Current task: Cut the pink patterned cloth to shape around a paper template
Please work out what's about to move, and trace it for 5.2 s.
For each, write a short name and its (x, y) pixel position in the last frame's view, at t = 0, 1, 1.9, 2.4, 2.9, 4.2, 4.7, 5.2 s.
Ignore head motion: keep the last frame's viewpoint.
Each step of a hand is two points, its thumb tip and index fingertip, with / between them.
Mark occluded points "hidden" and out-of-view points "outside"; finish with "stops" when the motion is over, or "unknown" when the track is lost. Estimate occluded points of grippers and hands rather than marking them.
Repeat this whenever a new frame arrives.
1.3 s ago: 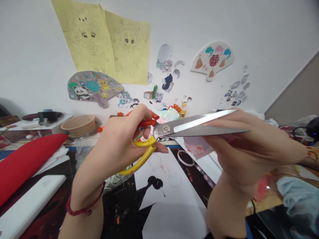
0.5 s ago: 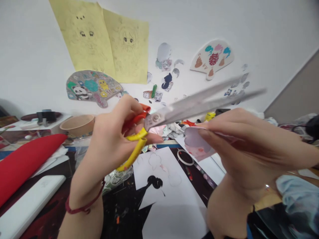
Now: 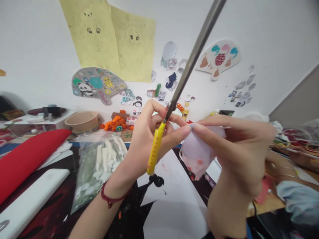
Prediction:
scissors with red and yellow handles: (171, 108) (163, 112) (171, 129) (171, 129) (171, 129) (163, 124) (170, 113) (163, 108)
pink patterned cloth: (199, 158) (199, 149) (207, 146) (207, 145) (208, 144) (208, 141) (201, 151) (195, 145)
white paper template: (198, 143) (197, 133) (201, 141) (201, 140) (202, 140) (200, 136) (198, 140) (194, 132)
left hand: (193, 127)/(168, 120) (187, 126)/(161, 117) (174, 151)/(156, 127) (175, 149)/(158, 126) (175, 149)/(156, 127) (167, 141)/(147, 124) (189, 136)/(171, 116) (186, 131)/(161, 118)
right hand: (193, 129)/(197, 128) (183, 127)/(188, 128) (200, 128)/(208, 126) (202, 127)/(205, 128) (204, 125)/(206, 126) (200, 128)/(206, 132) (185, 136)/(194, 135) (180, 134)/(191, 138)

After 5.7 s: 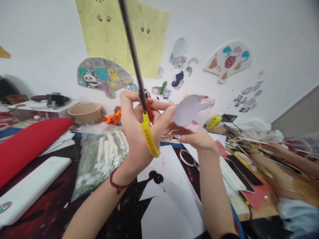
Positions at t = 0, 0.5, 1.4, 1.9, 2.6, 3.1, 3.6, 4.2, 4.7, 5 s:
scissors with red and yellow handles: (144, 101) (160, 107) (170, 101) (172, 104) (175, 114) (176, 120) (178, 106) (164, 99) (163, 96) (160, 92)
pink patterned cloth: (199, 118) (204, 124) (223, 121) (220, 119) (223, 119) (266, 116) (230, 117) (218, 118) (218, 116) (220, 107)
white paper template: (190, 110) (198, 115) (214, 112) (211, 123) (208, 114) (264, 106) (224, 110) (209, 113) (204, 116) (208, 107)
left hand: (180, 106)/(149, 105) (191, 114)/(161, 110) (195, 119)/(172, 111) (192, 125)/(169, 110) unknown

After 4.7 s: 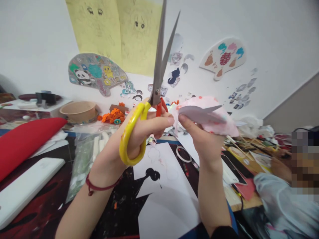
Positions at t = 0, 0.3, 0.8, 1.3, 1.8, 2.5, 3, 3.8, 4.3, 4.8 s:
scissors with red and yellow handles: (156, 93) (152, 89) (152, 91) (160, 99) (155, 95) (150, 92) (158, 96) (155, 95) (156, 95) (155, 107)
pink patterned cloth: (210, 113) (212, 103) (201, 111) (203, 114) (197, 115) (199, 117) (204, 115) (205, 114) (211, 111) (260, 111)
white paper template: (198, 113) (202, 104) (188, 106) (188, 111) (183, 110) (184, 111) (189, 114) (188, 112) (193, 112) (238, 107)
left hand: (177, 116)/(163, 122) (181, 117)/(166, 115) (175, 116)/(154, 99) (178, 117)/(155, 107) (173, 108)/(153, 104) (180, 110)/(151, 100) (181, 114)/(153, 103) (180, 115)/(153, 104) (179, 109)/(156, 103) unknown
right hand: (177, 117)/(184, 113) (181, 111)/(187, 109) (174, 113)/(179, 111) (173, 114)/(179, 105) (171, 114)/(176, 112) (177, 112)/(176, 116) (172, 119)/(178, 111) (174, 117)/(182, 105) (179, 115)/(184, 110) (208, 109)/(220, 103)

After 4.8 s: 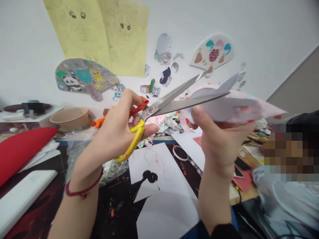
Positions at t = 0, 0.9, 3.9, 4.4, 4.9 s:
scissors with red and yellow handles: (142, 110) (143, 126) (144, 128) stops
pink patterned cloth: (239, 108) (221, 113) (222, 111) stops
white paper template: (219, 104) (201, 117) (210, 117) stops
right hand: (192, 108)/(203, 101) (188, 126)/(202, 131) (192, 130)/(201, 113) (192, 129)/(200, 115) (195, 128)/(204, 113)

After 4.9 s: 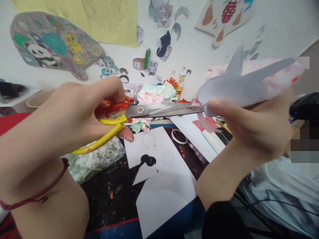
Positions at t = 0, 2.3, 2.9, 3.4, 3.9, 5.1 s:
scissors with red and yellow handles: (140, 110) (143, 108) (146, 104) (148, 105) (149, 113) (150, 118)
pink patterned cloth: (264, 78) (262, 74) (275, 75) (272, 74) (257, 78) (234, 87)
white paper template: (234, 88) (234, 86) (241, 81) (236, 82) (238, 89) (232, 91)
left hand: (135, 129)/(115, 105) (136, 123)/(117, 104) (141, 119)/(124, 99) (142, 125)/(125, 106) (142, 129)/(133, 117) (147, 135)/(139, 124)
right hand: (207, 109)/(224, 85) (211, 105)/(229, 81) (212, 96)/(230, 85) (210, 95)/(227, 77) (217, 105)/(231, 107) (217, 108)/(222, 112)

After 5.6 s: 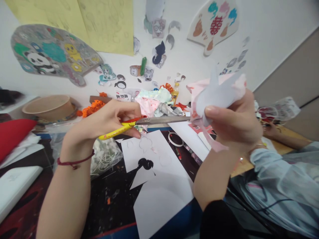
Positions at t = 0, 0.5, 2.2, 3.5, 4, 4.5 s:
scissors with red and yellow handles: hidden hidden (127, 74) (120, 74) (122, 71) (118, 74)
pink patterned cloth: (218, 92) (234, 79) (180, 89) (170, 96) (174, 95) (182, 95)
white paper template: (215, 96) (222, 79) (170, 90) (156, 95) (161, 91) (165, 87)
right hand: (201, 111)/(208, 115) (200, 91)/(209, 99) (158, 96)/(160, 95) (145, 109)/(149, 102) (147, 103)/(152, 100) (149, 98)/(156, 98)

